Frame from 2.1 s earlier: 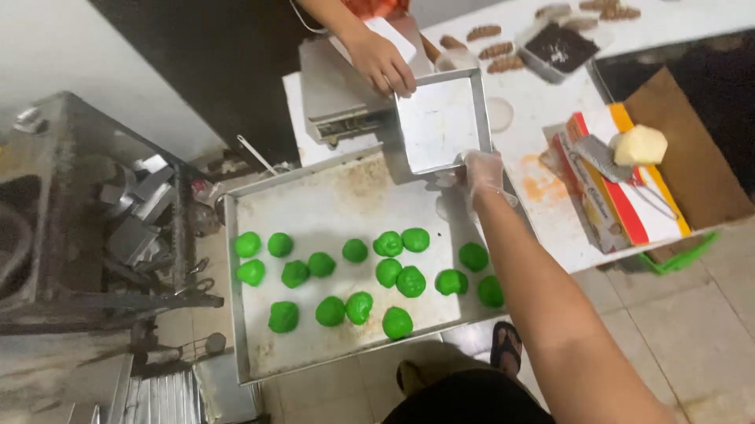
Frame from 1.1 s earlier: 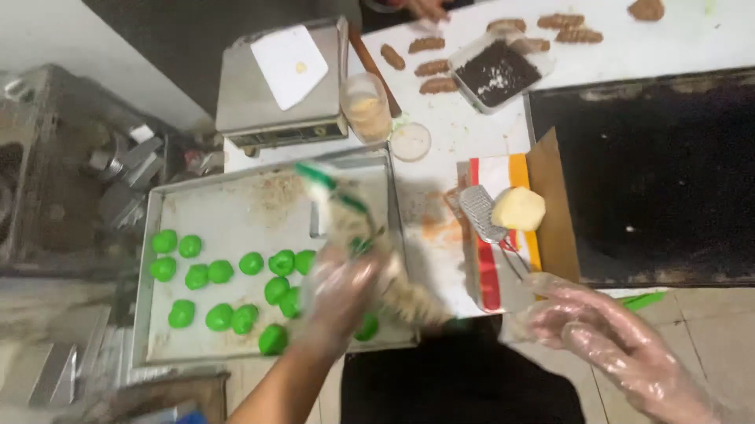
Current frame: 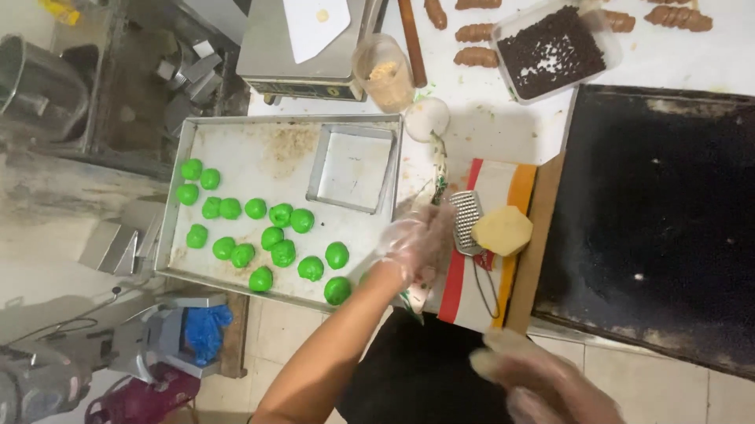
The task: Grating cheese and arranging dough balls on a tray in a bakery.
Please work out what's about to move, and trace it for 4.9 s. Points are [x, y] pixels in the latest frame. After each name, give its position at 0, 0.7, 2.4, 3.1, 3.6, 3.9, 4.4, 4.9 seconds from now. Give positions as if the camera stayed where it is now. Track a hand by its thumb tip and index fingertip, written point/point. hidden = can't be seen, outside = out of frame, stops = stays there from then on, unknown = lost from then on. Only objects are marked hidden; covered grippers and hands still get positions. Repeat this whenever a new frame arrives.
metal hand grater: [468, 227] [510, 301] outside [731, 253] [666, 286] [708, 285] [723, 283] [611, 297]
block of cheese: [503, 231] [503, 231] [503, 231] [564, 366] outside outside outside outside
left hand: [447, 207]/[436, 194] [345, 199]/[346, 202] [490, 273]/[493, 188] [543, 364]/[554, 295] outside outside outside [593, 357]/[603, 372]
right hand: [508, 412]/[489, 361] [465, 339]/[452, 299] outside [669, 337]/[644, 301] outside outside outside/[713, 368] outside

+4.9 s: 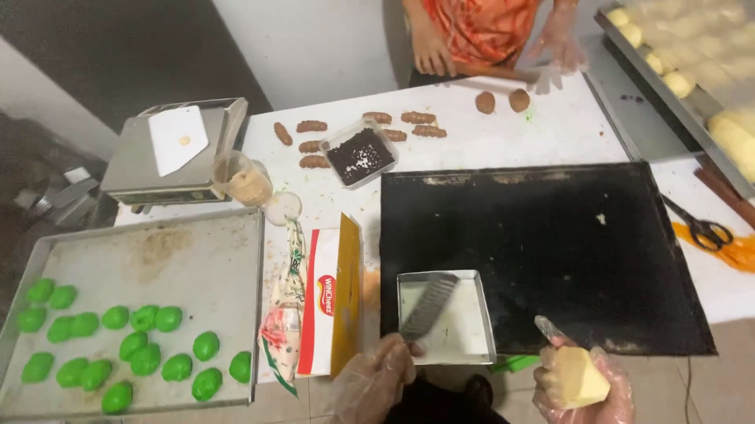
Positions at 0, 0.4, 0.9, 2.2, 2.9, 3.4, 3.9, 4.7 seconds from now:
metal hand grater: [428, 307] [427, 315] [421, 320] [451, 331] [422, 331] [466, 301] [486, 319] [466, 297]
block of cheese: [578, 378] [559, 401] [643, 362] [598, 359] [552, 376] [538, 303] [505, 316] [489, 422]
left hand: [404, 347]/[421, 361] [395, 339]/[407, 362] [409, 343]/[408, 349] [424, 367]/[448, 391] [390, 372]/[408, 381] [449, 368]/[456, 359] [492, 362]/[504, 372] [435, 357]/[428, 351]
right hand: [600, 359]/[555, 344] [585, 382]/[543, 364] [654, 328]/[611, 323] [612, 328]/[575, 330] [583, 353]/[524, 325] [545, 302]/[538, 270] [495, 321]/[490, 290] [497, 420]/[466, 336]

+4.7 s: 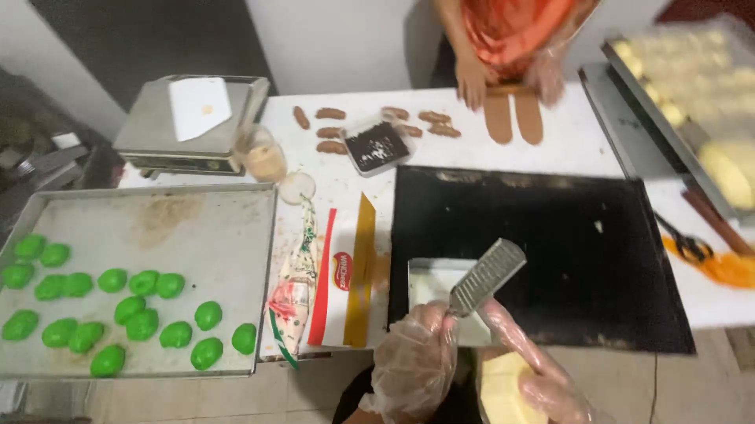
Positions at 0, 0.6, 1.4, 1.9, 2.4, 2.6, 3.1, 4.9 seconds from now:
metal hand grater: [486, 278] [480, 300] [523, 304] [530, 311] [469, 302] [459, 307] [461, 325] [452, 313]
block of cheese: [510, 390] [462, 410] [606, 374] [568, 369] [566, 380] [512, 376] [466, 384] [491, 316]
left hand: [453, 332]/[444, 329] [441, 356]/[433, 354] [509, 340]/[520, 365] [513, 344]/[528, 375] [448, 362]/[440, 357] [451, 345]/[435, 357] [431, 387]/[417, 388] [453, 363]/[459, 365]
right hand: [524, 382]/[487, 313] [459, 398]/[475, 323] [607, 362]/[568, 286] [559, 371]/[521, 308] [555, 394]/[521, 310] [512, 394]/[479, 315] [457, 390]/[445, 321] [483, 309]/[488, 296]

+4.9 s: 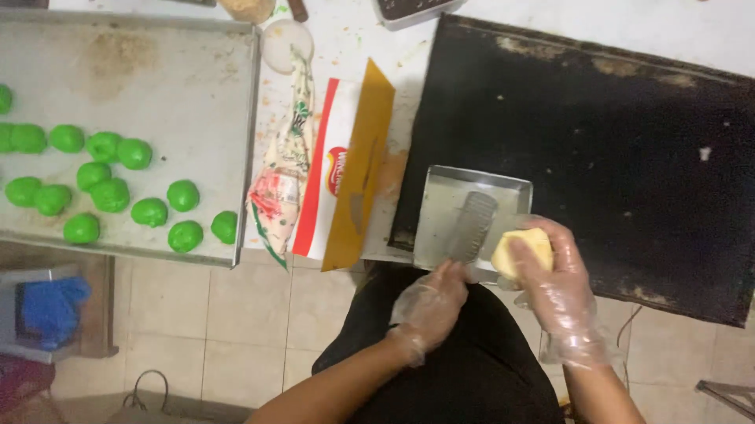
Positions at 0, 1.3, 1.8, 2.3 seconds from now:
metal hand grater: [471, 228] [501, 224] [494, 243] [523, 244]
block of cheese: [523, 253] [492, 221] [519, 245] [552, 224]
left hand: [459, 282]/[464, 283] [484, 277]/[498, 269] [484, 275]/[493, 295] [497, 293]/[508, 300]
right hand: [515, 244]/[525, 228] [501, 197]/[507, 203] [530, 239]/[528, 230] [551, 207]/[561, 200]

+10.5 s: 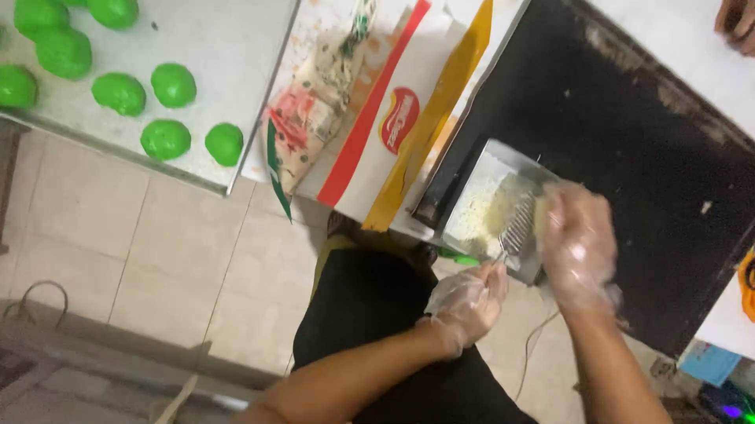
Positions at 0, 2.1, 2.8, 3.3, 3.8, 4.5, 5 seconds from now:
metal hand grater: [517, 226] [481, 223] [497, 240] [504, 238] [507, 270] [509, 242] [504, 235]
block of cheese: [546, 218] hidden hidden [515, 265] [536, 271] [529, 251] [534, 235]
left hand: [504, 278]/[498, 282] [472, 279]/[470, 295] [473, 295]/[478, 310] [492, 293]/[498, 296] [492, 284]/[486, 306] [502, 296]/[505, 293] [497, 271]/[496, 285]
right hand: [543, 205]/[547, 203] [498, 208]/[495, 209] [513, 213]/[518, 229] [519, 254]/[532, 289] [547, 249]/[549, 240] [514, 245]/[517, 228] [522, 225]/[524, 214]

